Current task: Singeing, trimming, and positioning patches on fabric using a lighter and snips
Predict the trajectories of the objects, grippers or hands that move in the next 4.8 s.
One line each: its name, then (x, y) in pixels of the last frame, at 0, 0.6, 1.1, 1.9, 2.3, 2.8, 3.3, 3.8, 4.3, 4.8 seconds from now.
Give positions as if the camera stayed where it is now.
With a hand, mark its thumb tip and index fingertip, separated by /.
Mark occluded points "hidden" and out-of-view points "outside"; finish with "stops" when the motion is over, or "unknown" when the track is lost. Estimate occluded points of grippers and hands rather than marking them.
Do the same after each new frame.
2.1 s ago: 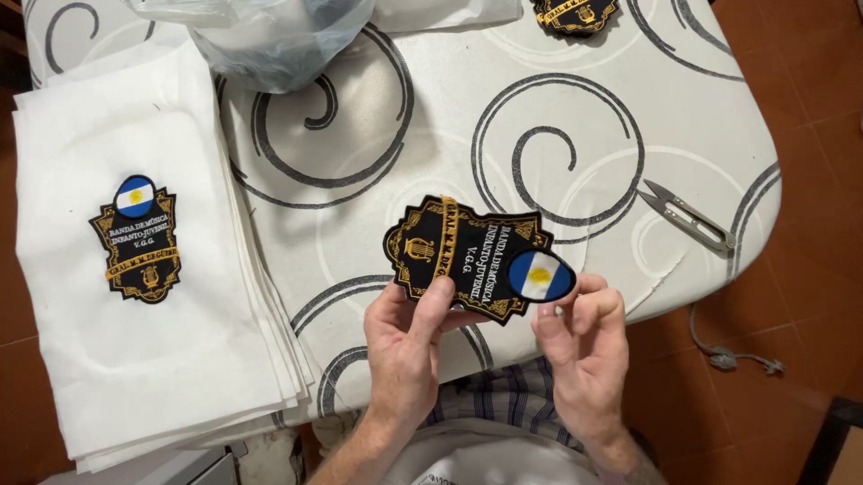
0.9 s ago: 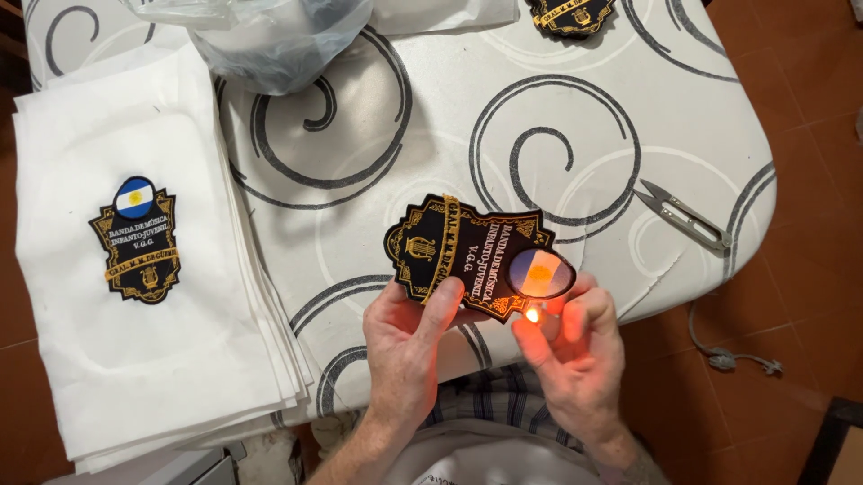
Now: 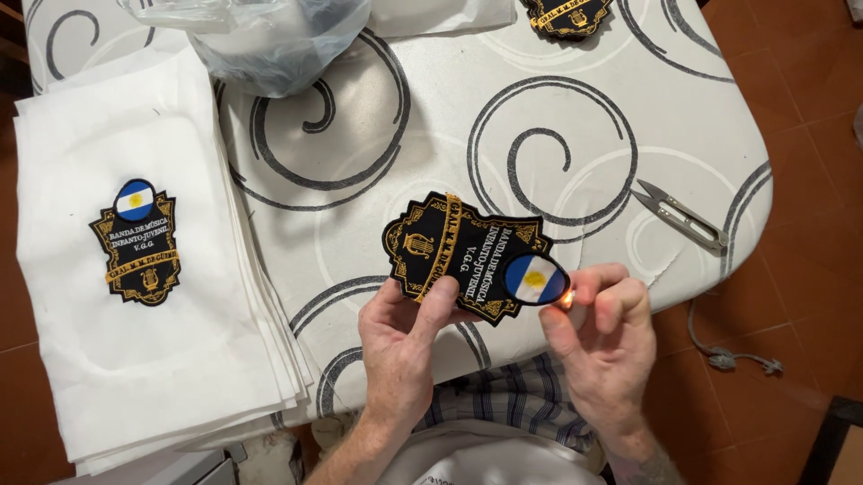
black and gold embroidered patch: (472, 259) (456, 259) (455, 256) (460, 242) (457, 236) (464, 239) (472, 246) (486, 249) (492, 255) (492, 258)
white lighter with red button: (577, 310) (586, 318) (553, 336) (545, 330) (542, 328) (528, 337) (543, 324) (529, 336) (560, 314) (551, 321)
left hand: (448, 283)/(454, 271) (491, 300)/(490, 295) (489, 295)/(486, 313) (467, 292)/(473, 286) (461, 285)/(467, 260) (466, 286)/(473, 263) (476, 295)/(460, 260) (475, 293)/(465, 281) (472, 297)/(468, 282) (462, 293)/(465, 274)
right hand: (550, 316)/(600, 327) (623, 338)/(558, 262) (520, 335)/(558, 338) (533, 338)/(534, 302) (521, 337)/(554, 336) (500, 349)/(537, 341) (513, 332)/(557, 331) (501, 345)/(547, 347) (529, 316)/(579, 320) (524, 329)/(567, 327)

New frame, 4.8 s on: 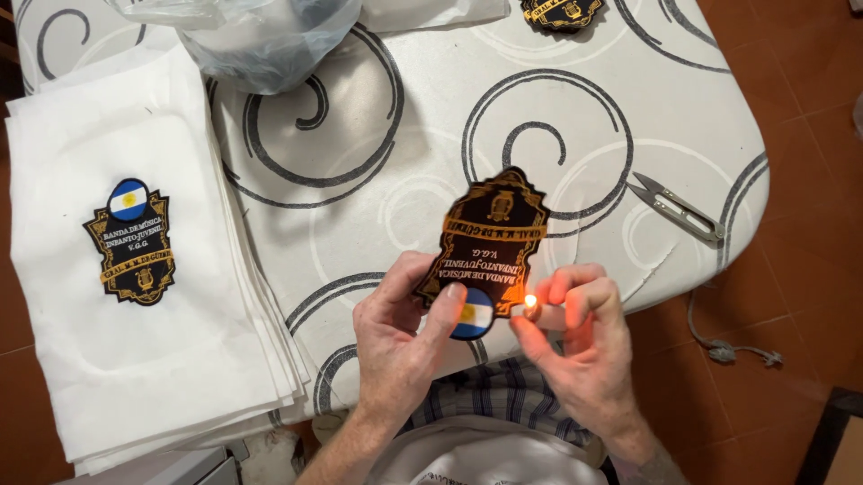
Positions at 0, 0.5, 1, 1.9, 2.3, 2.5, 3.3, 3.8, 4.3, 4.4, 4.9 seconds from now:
black and gold embroidered patch: (488, 253) (492, 265) (494, 269) (492, 274) (499, 276) (480, 272) outside outside stops
white lighter with red button: (547, 315) (554, 301) (558, 302) (607, 271) (612, 296) (626, 290) outside hidden hidden hidden hidden
white fabric sheet with embroidered patch: (140, 251) (140, 251) (140, 251) (140, 251) (140, 251) (140, 251) (140, 251) (140, 251) (140, 251) (140, 257) (37, 285)
left hand: (457, 288)/(461, 269) (455, 288)/(461, 281) (456, 291)/(462, 288) (454, 296)/(462, 284) (465, 297)/(479, 282) (455, 299)/(444, 251) (363, 362)/(350, 326) (71, 316)/(12, 296) (80, 290)/outside (83, 286)/(20, 283) outside
right hand: (521, 324)/(563, 321) (526, 311)/(571, 307) (528, 314)/(580, 318) (576, 274)/(629, 265) (561, 274)/(552, 287) (565, 286)/(568, 222) outside (677, 82)/(670, 55) unknown

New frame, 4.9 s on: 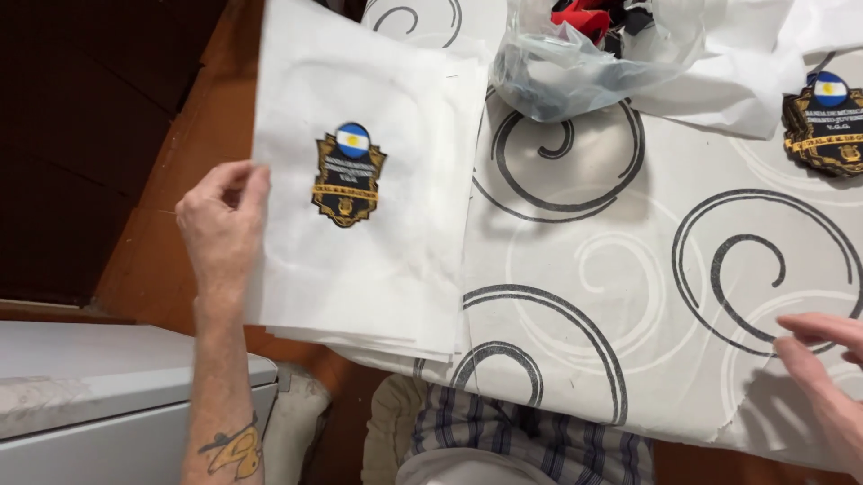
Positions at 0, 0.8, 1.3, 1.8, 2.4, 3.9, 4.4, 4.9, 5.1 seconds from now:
metal thread snips: outside outside outside (694, 363) (669, 350) (679, 346) (652, 359) (712, 386) (724, 398)
white fabric sheet with embroidered patch: (357, 182) (616, 318) (619, 327) (619, 329) (622, 317) (625, 321) (636, 322) stops
left hand: (262, 170)/(264, 170) (522, 328)/(513, 283) (606, 387)/(607, 339) (659, 425)/(661, 355) (652, 360)/(640, 326) (657, 329)/(648, 322) (655, 325)/(649, 326) (606, 176)/(610, 177) (625, 39)/(615, 53)
right hand: (784, 341)/(781, 319) (806, 398)/(809, 372) outside (700, 368)/(705, 328) (662, 359)/(686, 320) (674, 349)/(681, 316) (648, 369)/(656, 334) (697, 383)/(714, 341) (709, 394)/(727, 359)

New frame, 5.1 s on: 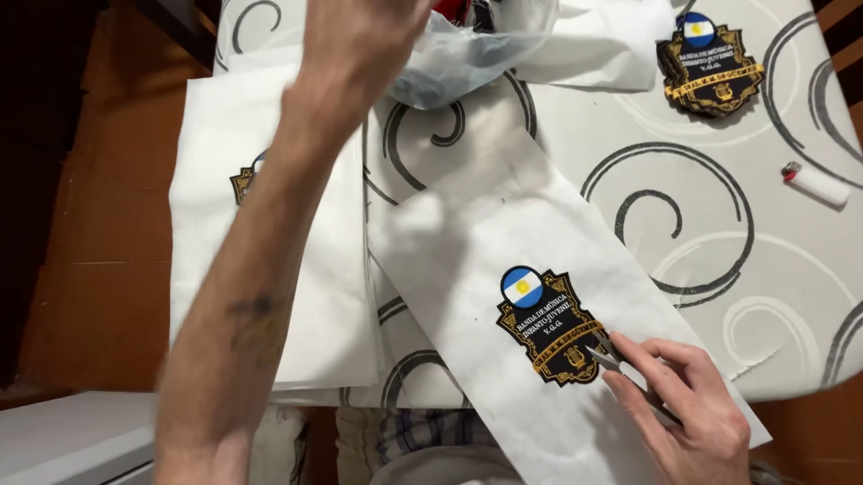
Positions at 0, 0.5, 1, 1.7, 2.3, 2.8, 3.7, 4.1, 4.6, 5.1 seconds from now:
metal thread snips: (630, 375) (599, 335) (537, 314) (535, 310) (535, 309) (528, 309) (569, 316) stops
white fabric sheet with embroidered patch: (546, 317) (546, 317) (530, 311) (531, 308) (532, 308) (530, 307) (520, 330) stops
left hand: (438, 25)/(431, 42) (428, 222)/(470, 188) (505, 362)/(509, 338) (504, 362)/(515, 327) (507, 363)/(518, 328) (509, 360)/(518, 328) (550, 362)/(556, 327) stops
right hand: (614, 376)/(623, 337) (586, 347)/(591, 303) (542, 323)/(533, 289) (543, 320)/(534, 287) (542, 319)/(533, 286) (540, 315)/(529, 293) (576, 329)/(568, 298) stops

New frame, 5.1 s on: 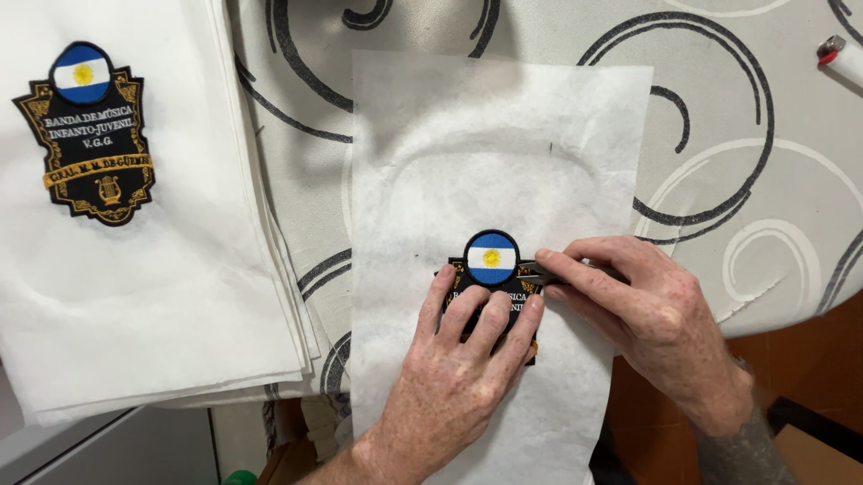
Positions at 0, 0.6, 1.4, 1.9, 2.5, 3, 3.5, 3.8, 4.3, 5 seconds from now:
metal thread snips: (549, 275) (604, 309) (564, 291) (566, 292) (564, 290) (555, 293) (546, 290) (565, 289) (508, 266) (494, 259)
white fabric sheet with embroidered patch: (488, 288) (489, 254) (486, 248) (487, 248) (487, 249) (487, 248) (488, 248) (490, 249) (507, 239) (504, 236)
left hand: (533, 342)/(539, 296) (517, 332)/(525, 301) (511, 352)/(538, 314) (512, 352)/(539, 314) (511, 353)/(538, 315) (512, 351)/(542, 311) (512, 352)/(538, 312) (511, 349)/(540, 313) (505, 351)/(495, 300) (497, 345)/(491, 300)
right hand: (558, 289)/(543, 253) (580, 326)/(592, 265) (561, 308)/(553, 264) (563, 311)/(559, 267) (560, 310)/(554, 264) (562, 311)/(554, 270) (564, 309)/(547, 274) (567, 313)/(564, 265) (515, 285)/(507, 239) (502, 276)/(497, 234)

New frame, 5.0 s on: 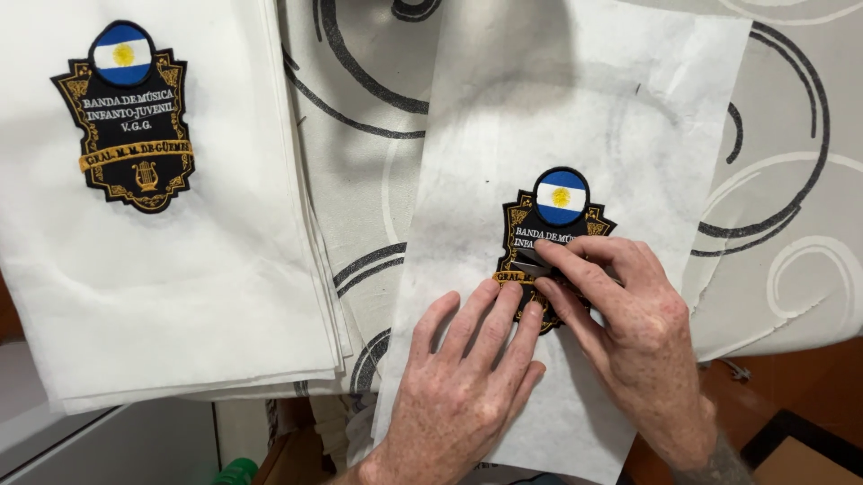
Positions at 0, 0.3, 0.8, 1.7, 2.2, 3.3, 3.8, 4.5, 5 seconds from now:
metal thread snips: (539, 265) (538, 266) (546, 268) (578, 280) (573, 279) (574, 311) (570, 307) (683, 375) (667, 387)
white fabric sheet with embroidered patch: (550, 242) (552, 243) (553, 243) (545, 224) (542, 222) (560, 231) (559, 232) (554, 256) (554, 256)
left hand: (539, 354)/(535, 308) (540, 354)/(537, 309) (542, 354)/(537, 310) (547, 358)/(559, 318) (541, 355)/(557, 313) (543, 301)/(538, 292) (544, 300)/(538, 291) unknown
right hand: (546, 283)/(544, 240) (547, 280)/(540, 241) (554, 288)/(550, 243) (582, 301)/(585, 256) (577, 299)/(578, 252) (577, 329)/(576, 291) (574, 324)/(568, 288) (648, 381)/(671, 334) (636, 392)/(659, 340)

